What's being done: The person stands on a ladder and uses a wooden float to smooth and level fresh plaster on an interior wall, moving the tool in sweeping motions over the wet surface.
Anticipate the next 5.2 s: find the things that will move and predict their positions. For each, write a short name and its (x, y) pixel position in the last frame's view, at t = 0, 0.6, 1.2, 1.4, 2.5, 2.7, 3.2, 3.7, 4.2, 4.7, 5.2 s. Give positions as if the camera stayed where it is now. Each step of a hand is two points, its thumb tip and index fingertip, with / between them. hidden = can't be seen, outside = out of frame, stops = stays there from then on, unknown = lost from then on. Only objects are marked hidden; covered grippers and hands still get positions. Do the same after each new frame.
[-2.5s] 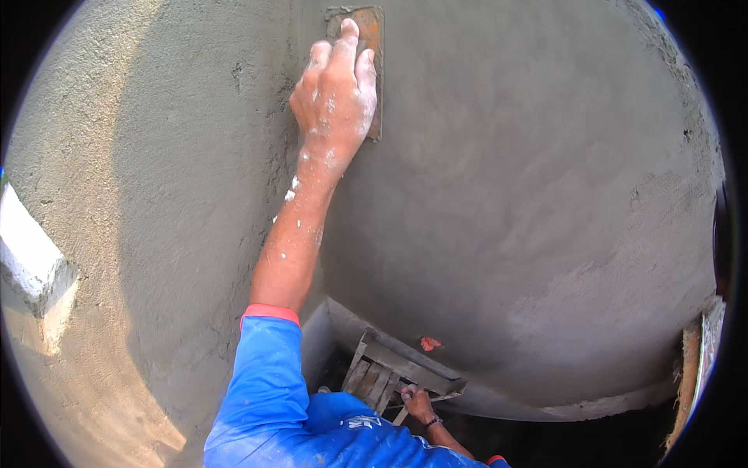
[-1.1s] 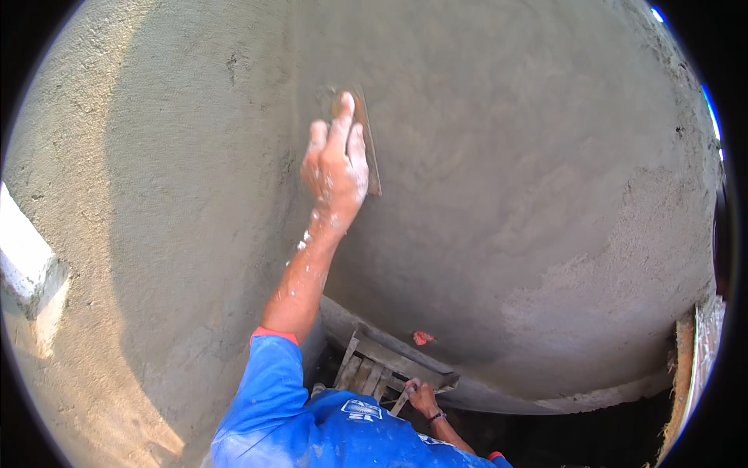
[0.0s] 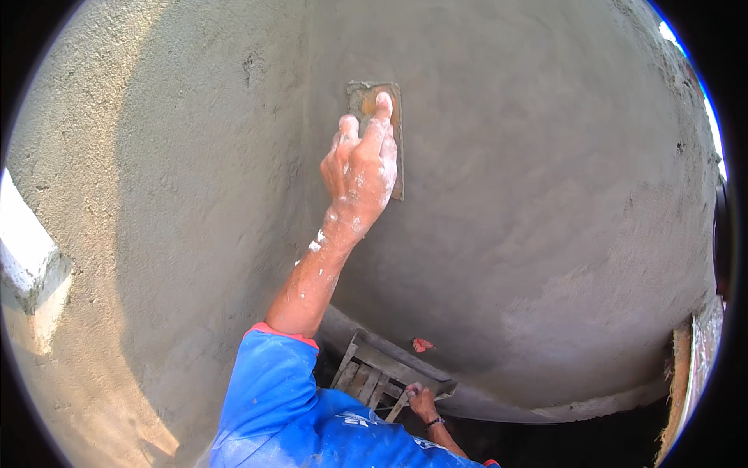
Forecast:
rectangular plastering float: (375, 139) (371, 168) (428, 77) (401, 105) outside (499, 126) (455, 149) (455, 210) (425, 218) (514, 232) (501, 279)
left hand: (386, 132)/(386, 96) (377, 163)/(373, 130) (440, 64)/(441, 29) (411, 97)/(415, 58) outside (500, 139)/(528, 108) (458, 154)/(473, 116) (458, 220)/(474, 191) (426, 219)/(437, 189) (505, 243)/(543, 214) (497, 301)/(516, 263)
right hand: (408, 390)/(408, 388) (400, 396)/(400, 393) (409, 397)/(409, 394) (404, 395)/(404, 391) (405, 396)/(406, 395) (400, 392)/(400, 389) (407, 393)/(407, 391) (406, 395)/(406, 393) (403, 402)/(403, 400) (401, 392)/(401, 390) (476, 338)/(483, 328)

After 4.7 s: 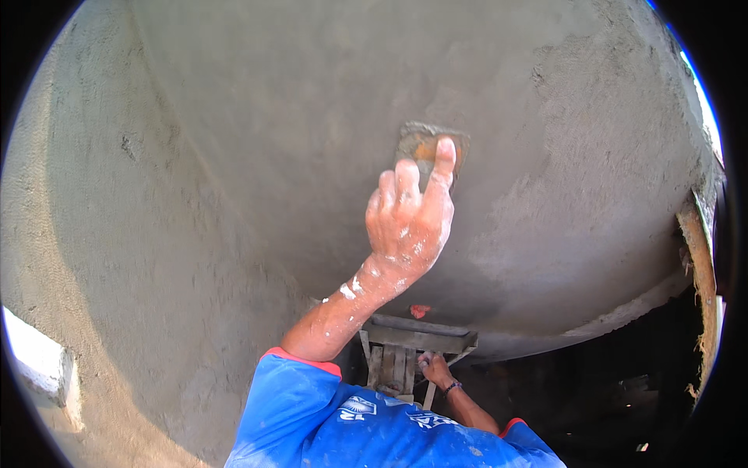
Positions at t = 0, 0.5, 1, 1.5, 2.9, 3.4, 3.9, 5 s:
rectangular plastering float: (427, 173) (449, 224) (344, 193) (336, 218) (386, 327) (439, 391) (466, 431) outside
left hand: (427, 188)/(447, 142) (457, 247)/(453, 202) (360, 203)/(343, 176) (347, 219)/(327, 198) (390, 326)/(374, 312) (434, 392)/(440, 376) (455, 425)/(470, 414) (556, 255)/(589, 234)
right hand: (420, 363)/(420, 360) (454, 291)/(459, 278) (457, 348)/(458, 338) (441, 342)/(441, 333) (455, 411)/(456, 405) (434, 419)/(437, 415) (479, 444)/(457, 431) outside

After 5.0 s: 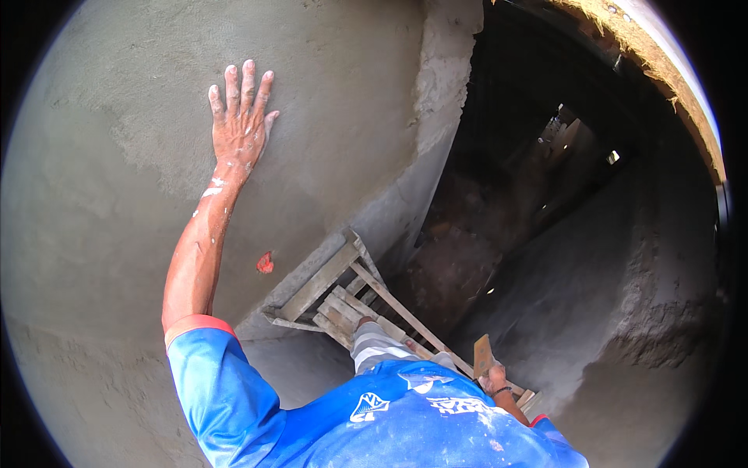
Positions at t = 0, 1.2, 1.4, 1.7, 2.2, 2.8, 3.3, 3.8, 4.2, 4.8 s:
rectangular plastering float: (484, 358) (484, 350) (476, 338) (472, 329) (466, 317) (461, 327) (431, 299) (421, 323) (388, 308) (386, 316)
left hand: (275, 117)/(271, 75) (343, 377)/(337, 376) (337, 371)/(331, 371) (342, 372)/(339, 375) (346, 373)/(347, 378) (344, 361)/(344, 367) (404, 316)/(405, 304) (412, 334)/(421, 318) (380, 319)/(388, 307) (373, 315)/(384, 309)
right hand: (489, 358)/(484, 356) (489, 347)/(485, 348) (480, 334)/(476, 336) (476, 320)/(473, 325) (469, 311)/(468, 319) (468, 323)/(464, 327) (447, 297)/(427, 307) (439, 317)/(414, 332) (447, 337)/(450, 348) (476, 369)/(476, 371)

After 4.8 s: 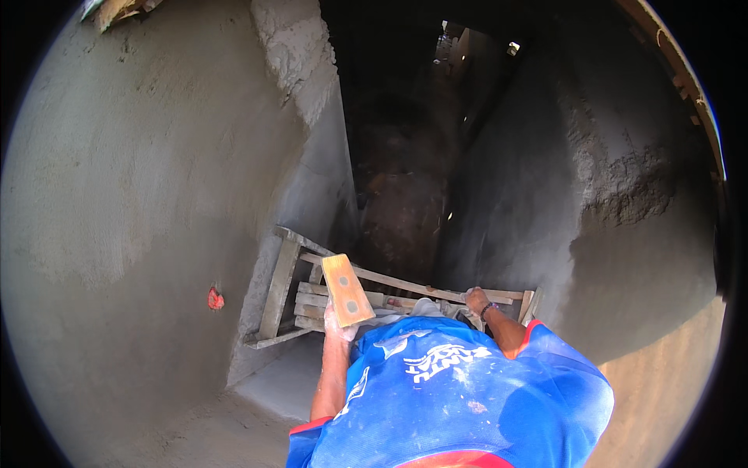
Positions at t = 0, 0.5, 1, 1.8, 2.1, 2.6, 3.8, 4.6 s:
rectangular plastering float: (346, 290) (346, 277) (346, 284) (348, 376) (346, 357) (313, 349) hidden hidden
left hand: (334, 295)/(341, 285) (329, 274)/(344, 271) (337, 287)/(344, 283) (347, 370)/(342, 378) (345, 356)/(340, 363) (307, 356)/(302, 354) unknown
right hand: (464, 297)/(465, 299) (454, 307)/(456, 309) (466, 302)/(462, 300) (463, 286)/(460, 283) (454, 277)/(452, 276) (450, 267)/(449, 268) (335, 256)/(336, 256) (332, 266)/(334, 266)

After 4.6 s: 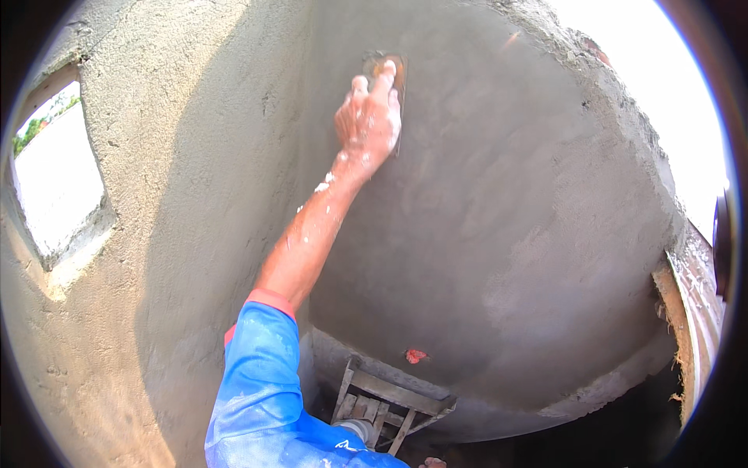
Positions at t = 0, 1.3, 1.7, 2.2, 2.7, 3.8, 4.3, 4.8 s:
rectangular plastering float: (383, 103) (345, 61) (421, 121) (428, 131) (436, 115) (411, 240) (397, 250) (339, 177)
left hand: (399, 95)/(398, 66) (358, 48)/(355, 24) (424, 112)/(431, 85) (434, 132)/(447, 105) (444, 113)/(457, 84) (409, 238)/(432, 219) (406, 245)/(419, 224) (345, 172)/(337, 148)
right hand: (420, 445)/(418, 445) (412, 421)/(409, 423) (415, 425)/(411, 428) (410, 448)/(405, 450) (418, 448)/(412, 449) (414, 450)/(409, 452) (413, 466)/outside (424, 440)/(422, 443)

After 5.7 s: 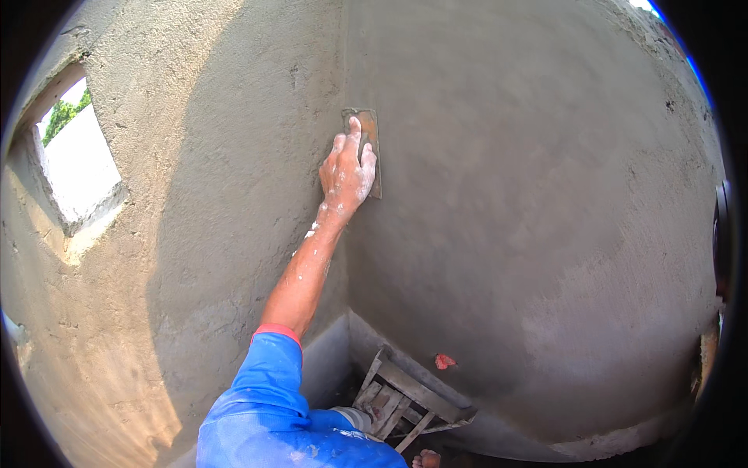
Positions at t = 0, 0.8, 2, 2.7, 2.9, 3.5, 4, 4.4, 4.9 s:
rectangular plastering float: (362, 153) (391, 189) (406, 231) (414, 279) (416, 214) (455, 199) (468, 201) (441, 281) (471, 293)
left hand: (365, 149)/(352, 120) (399, 190)/(392, 164) (412, 230)/(402, 205) (422, 278)/(419, 256) (430, 224)/(422, 195) (464, 210)/(458, 175) (477, 211)/(479, 177) (450, 279)/(465, 261) (476, 289)/(498, 273)
right hand: (421, 444)/(417, 445) (431, 459)/(426, 460) outside outside outside outside outside outside outside

